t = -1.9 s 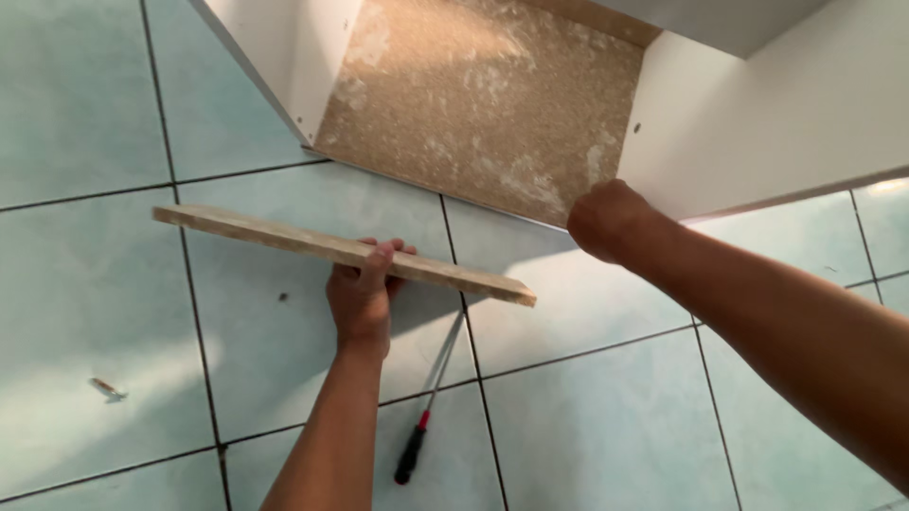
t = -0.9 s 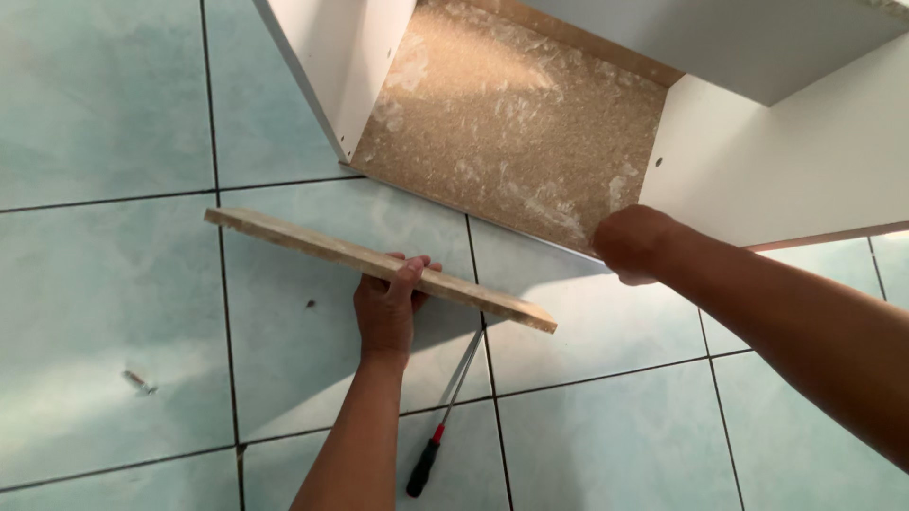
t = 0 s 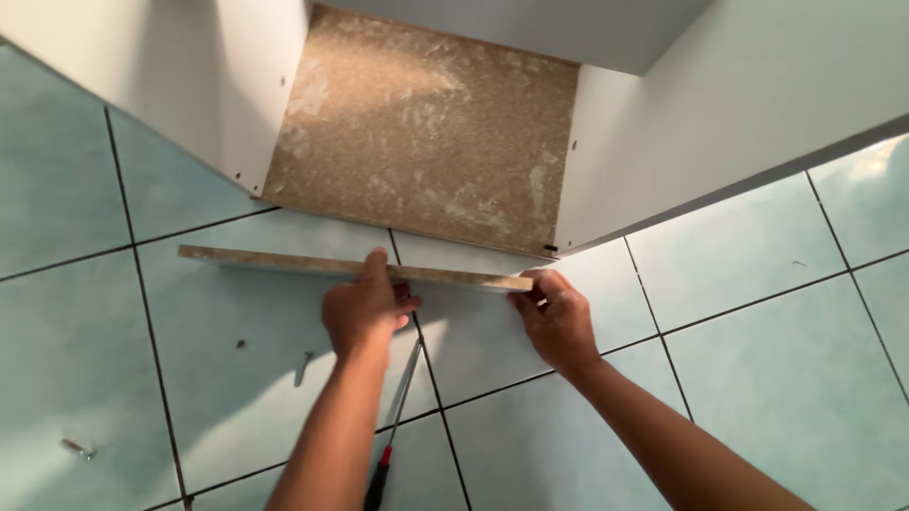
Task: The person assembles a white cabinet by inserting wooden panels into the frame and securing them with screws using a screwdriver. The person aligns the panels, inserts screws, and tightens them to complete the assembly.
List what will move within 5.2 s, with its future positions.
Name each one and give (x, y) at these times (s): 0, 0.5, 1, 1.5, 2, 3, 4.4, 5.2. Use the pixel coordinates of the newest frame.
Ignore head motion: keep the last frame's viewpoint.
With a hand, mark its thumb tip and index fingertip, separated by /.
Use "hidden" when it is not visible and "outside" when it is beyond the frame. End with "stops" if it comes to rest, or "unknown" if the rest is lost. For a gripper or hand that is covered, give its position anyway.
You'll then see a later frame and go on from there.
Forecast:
narrow particleboard strip: (355, 270) (359, 263) (362, 253) (362, 253) (362, 253) (362, 253) (371, 244) (388, 235)
left hand: (380, 253)/(398, 282) (367, 273)/(383, 296) (499, 245)/(495, 239) (552, 244)/(557, 242) (548, 252)/(551, 248) (544, 256)/(545, 253) (488, 309)/(503, 259) (503, 286)/(519, 249)
right hand: (512, 294)/(519, 283) (537, 287)/(543, 281) (565, 268)/(568, 245) (559, 248)/(568, 254) (562, 242)/(566, 259) (555, 251)/(563, 258) (501, 313)/(520, 273) (523, 275)/(506, 291)

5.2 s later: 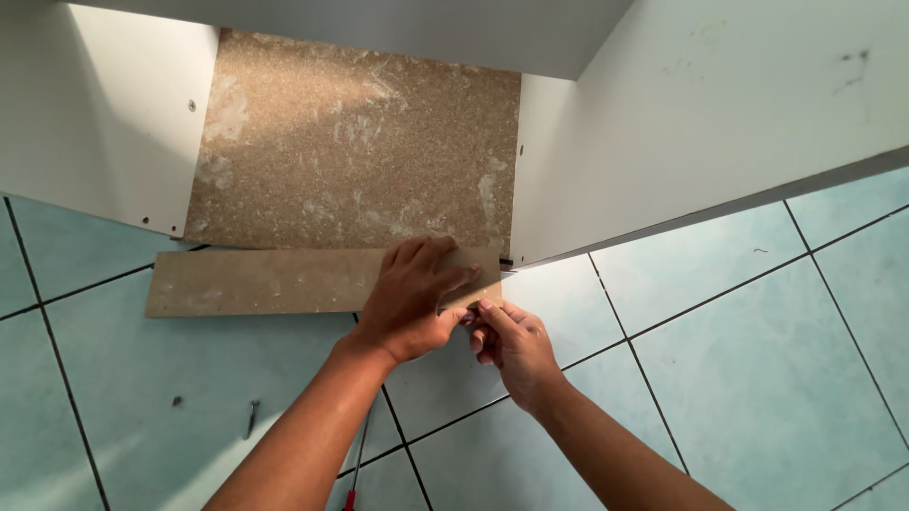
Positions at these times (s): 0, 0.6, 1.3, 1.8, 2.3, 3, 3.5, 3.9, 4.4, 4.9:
narrow particleboard strip: (327, 281) (330, 273) (334, 284) (336, 276) (339, 271) (344, 267) (326, 259) (361, 259) (366, 246) (373, 251)
left hand: (463, 315)/(475, 275) (465, 320)/(477, 280) (442, 315)/(438, 248) (158, 284)/(144, 264) (164, 268)/(126, 240) (204, 262)/(169, 238) (145, 253)/(109, 235) (190, 241)/(165, 233) (193, 211)/(154, 205) (205, 222)/(179, 222)
right hand: (484, 300)/(468, 320) (522, 313)/(519, 269) (506, 260)/(520, 267) (502, 260)/(513, 271) (509, 279)/(516, 269) (511, 275)/(510, 272) (490, 291)/(511, 264) (486, 298)/(531, 259) (481, 297)/(534, 264) (480, 297)/(537, 265)

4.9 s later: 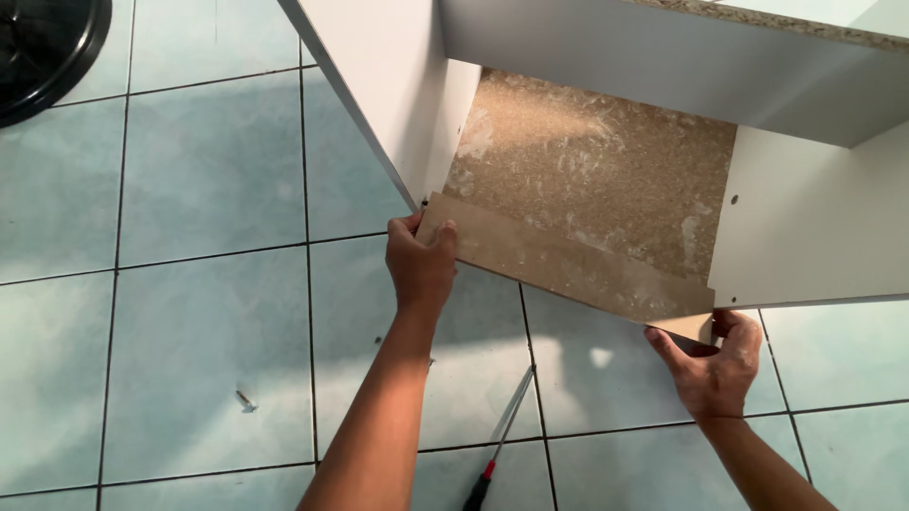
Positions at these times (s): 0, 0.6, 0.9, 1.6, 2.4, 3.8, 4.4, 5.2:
narrow particleboard strip: (568, 268) (566, 271) (566, 267) (573, 288) (562, 288) (575, 269) (582, 268) (595, 295)
white cabinet frame: (596, 153) (596, 153) (596, 153) (596, 153) (596, 153) (572, 137) (559, 142) (613, 153)
left hand: (447, 223)/(423, 221) (446, 226)/(421, 224) (430, 210)/(418, 231) (434, 205)/(420, 215) (420, 210)/(417, 210) (436, 167)/(429, 168) (433, 178)/(433, 212) (423, 282)/(418, 261)
right hand: (648, 332)/(712, 314) (644, 332)/(704, 311) (648, 359)/(707, 336) (464, 262)/(444, 204) (469, 266)/(446, 216) (434, 271)/(451, 206) (450, 208)/(464, 214) (482, 431)/(504, 408)

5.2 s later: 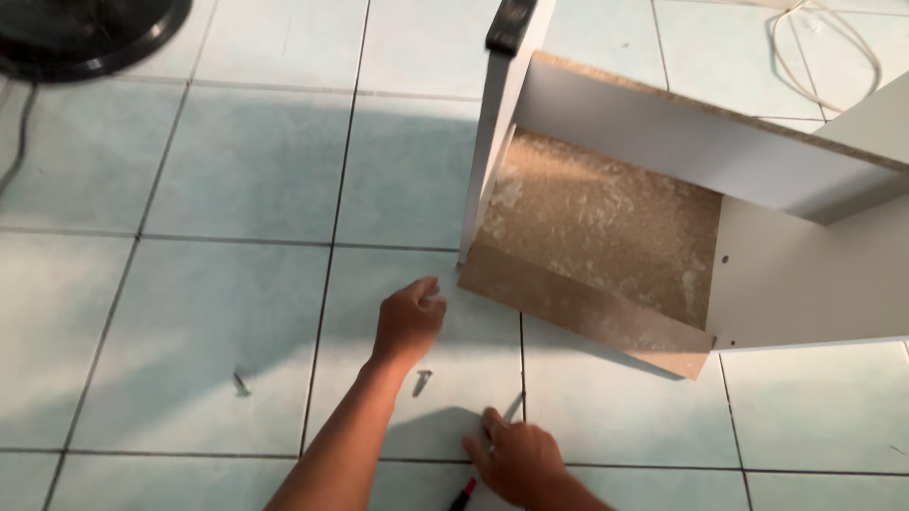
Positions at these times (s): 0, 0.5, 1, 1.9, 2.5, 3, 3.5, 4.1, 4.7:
narrow particleboard strip: (585, 309) (585, 309) (585, 309) (585, 309) (707, 289) (708, 298) (751, 315) (754, 304) (754, 304)
white cabinet frame: (611, 199) (611, 199) (636, 193) (715, 173) (705, 172) (693, 164) (658, 167) (720, 163) (720, 163)
screwdriver with black and red handle: (480, 468) (552, 433) (800, 431) (810, 307) (670, 338) (720, 327) (842, 320) (688, 412) (669, 366)
left hand: (437, 296)/(433, 279) (504, 131)/(468, 58) unknown
right hand: (471, 441)/(491, 423) (541, 408)/(543, 400) (755, 389)/(785, 411) (824, 260)/(792, 270) (592, 310)/(611, 315) (649, 306)/(652, 316) (775, 298)/(771, 294) (655, 371)/(650, 394) (636, 406)/(596, 407)

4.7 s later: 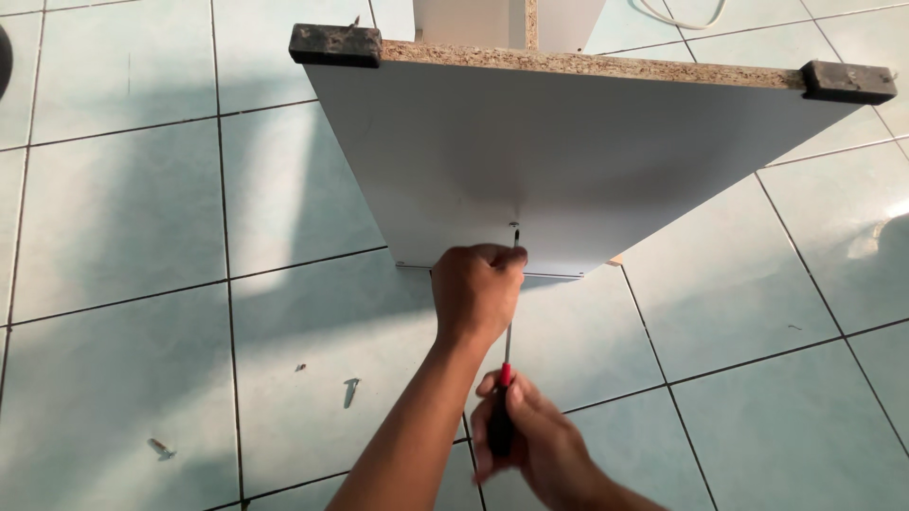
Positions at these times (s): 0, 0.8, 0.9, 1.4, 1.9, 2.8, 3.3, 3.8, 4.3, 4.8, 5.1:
screwdriver with black and red handle: (507, 355) (507, 348) (504, 348) (505, 347) (517, 346) (513, 335) (518, 340) (508, 340) (511, 340) (520, 332) (529, 330)
left hand: (517, 252)/(515, 280) (508, 244)/(508, 275) (508, 244)/(505, 277) (510, 241)/(513, 262) (509, 242)/(514, 267) (513, 238)/(518, 262) (518, 235)/(529, 247) (514, 231)/(529, 248) (511, 227)/(528, 243) (533, 253)/(521, 278) (531, 243)/(525, 272)
right hand: (516, 380)/(481, 388) (523, 377)/(482, 392) (520, 388)/(477, 409) (514, 419)/(486, 421) (541, 377)/(506, 390) (523, 339)/(524, 365) (548, 366)/(499, 360) (522, 376)/(474, 370) (526, 377)/(476, 365) (515, 371)/(501, 352) (542, 368)/(511, 344)

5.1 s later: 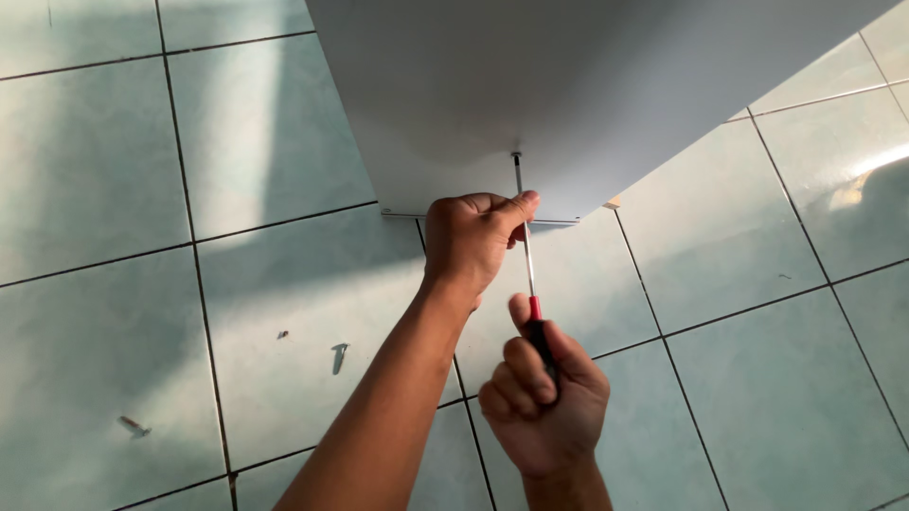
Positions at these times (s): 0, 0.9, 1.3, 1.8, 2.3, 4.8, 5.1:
narrow particleboard strip: (611, 204) (611, 204) (611, 204) (611, 204) (611, 204) (541, 189) (517, 165)
white cabinet frame: (537, 68) (537, 68) (537, 68) (537, 68) (537, 68) (443, 100) (381, 100)
screwdriver with black and red handle: (533, 288) (526, 277) (520, 278) (516, 275) (513, 280) hidden (582, 330)
left hand: (532, 194)/(525, 226) (523, 179)/(526, 209) (521, 180)/(528, 205) (513, 176)/(527, 196) (507, 182)/(527, 199) unknown
right hand: (548, 327)/(515, 302) (550, 312)/(513, 270) (539, 323)/(492, 282) (508, 312)/(500, 274) (504, 309)/(497, 275) (535, 244)/(507, 220) (460, 272)/(436, 246)

